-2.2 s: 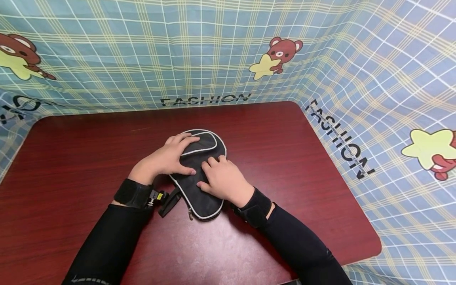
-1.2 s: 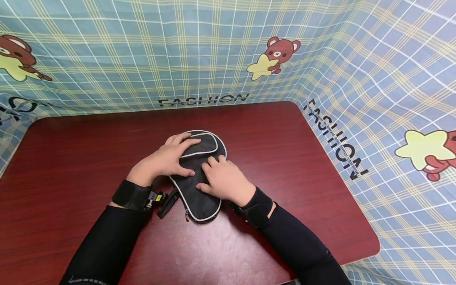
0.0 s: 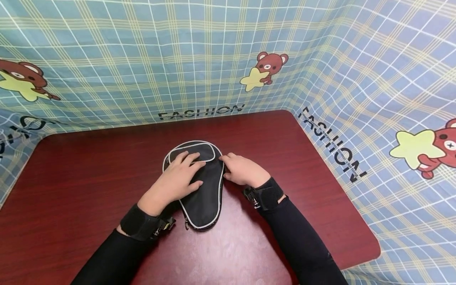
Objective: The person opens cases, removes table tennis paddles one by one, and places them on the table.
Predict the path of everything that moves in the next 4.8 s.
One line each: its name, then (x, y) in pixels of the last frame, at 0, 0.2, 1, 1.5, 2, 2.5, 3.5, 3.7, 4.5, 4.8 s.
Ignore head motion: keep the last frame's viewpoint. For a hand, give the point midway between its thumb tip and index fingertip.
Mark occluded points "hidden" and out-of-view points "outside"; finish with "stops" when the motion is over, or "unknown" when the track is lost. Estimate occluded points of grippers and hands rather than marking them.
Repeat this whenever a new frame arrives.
left hand: (204, 173) (209, 177) (221, 194) (219, 195) (218, 195) (217, 193) (208, 190) (206, 190) (192, 193) (187, 195)

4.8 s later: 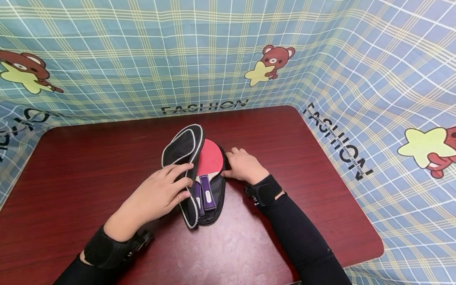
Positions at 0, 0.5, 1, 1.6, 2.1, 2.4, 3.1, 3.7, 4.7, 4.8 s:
black paddle case with white piping: (192, 174) (191, 174) (189, 175) (188, 175) (187, 176) (184, 176) (180, 177) (176, 178) (170, 183) (170, 183)
left hand: (190, 190) (182, 194) (174, 196) (171, 197) (169, 198) (168, 199) (164, 190) (154, 180) (130, 169) (128, 168)

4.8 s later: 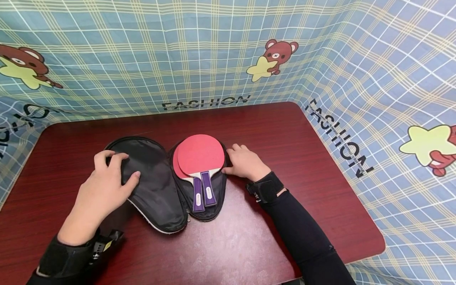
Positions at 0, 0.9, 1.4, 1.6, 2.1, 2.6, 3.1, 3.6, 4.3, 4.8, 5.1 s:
left hand: (129, 165) (127, 162) (128, 168) (129, 169) (136, 171) (147, 172) (163, 174) (174, 182) stops
right hand: (225, 163) (225, 163) (225, 163) (225, 163) (225, 163) (225, 163) (225, 163) (225, 163) (213, 160) (204, 177) (207, 178)

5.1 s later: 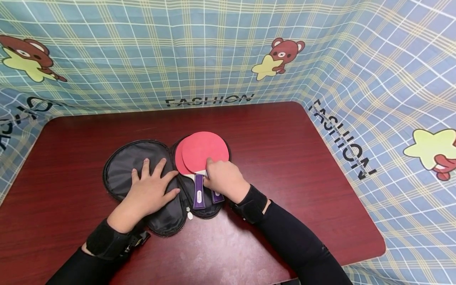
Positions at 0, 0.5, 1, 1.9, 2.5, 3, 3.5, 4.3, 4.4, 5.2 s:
red table tennis paddle with purple handle: (207, 158) (208, 159) (210, 156) (235, 137) (256, 132) (277, 129) (286, 128) stops
right hand: (210, 176) (211, 174) (214, 173) (238, 151) (260, 145) (281, 141) (289, 135) (290, 138) (289, 139) (252, 139)

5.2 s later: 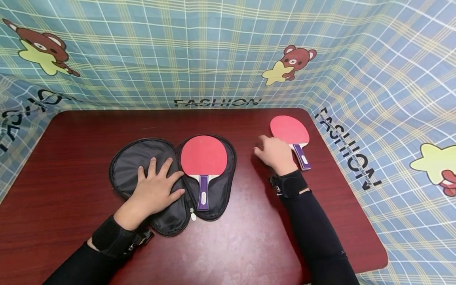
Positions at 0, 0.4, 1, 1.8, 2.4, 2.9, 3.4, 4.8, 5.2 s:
red table tennis paddle with purple handle: (204, 164) (204, 164) (204, 164) (204, 164) (207, 164) (207, 163) (210, 159) (248, 139) (253, 138)
right hand: (259, 143) (243, 147) (218, 163) (204, 179) (206, 175) (210, 174) (215, 172) (249, 148) (254, 146)

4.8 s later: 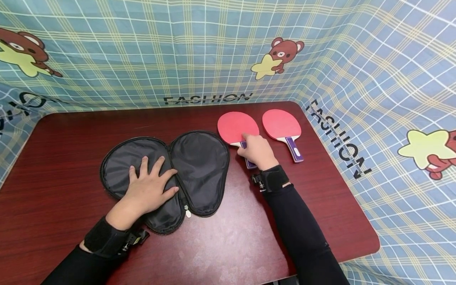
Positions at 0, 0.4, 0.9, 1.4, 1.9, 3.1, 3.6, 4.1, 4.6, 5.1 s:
black paddle case with white piping: (168, 178) (168, 178) (168, 178) (168, 178) (168, 178) (170, 178) (170, 178) (170, 175) (175, 173) (181, 172)
right hand: (241, 143) (246, 141) (247, 142) (247, 141) (219, 156) (217, 162) stops

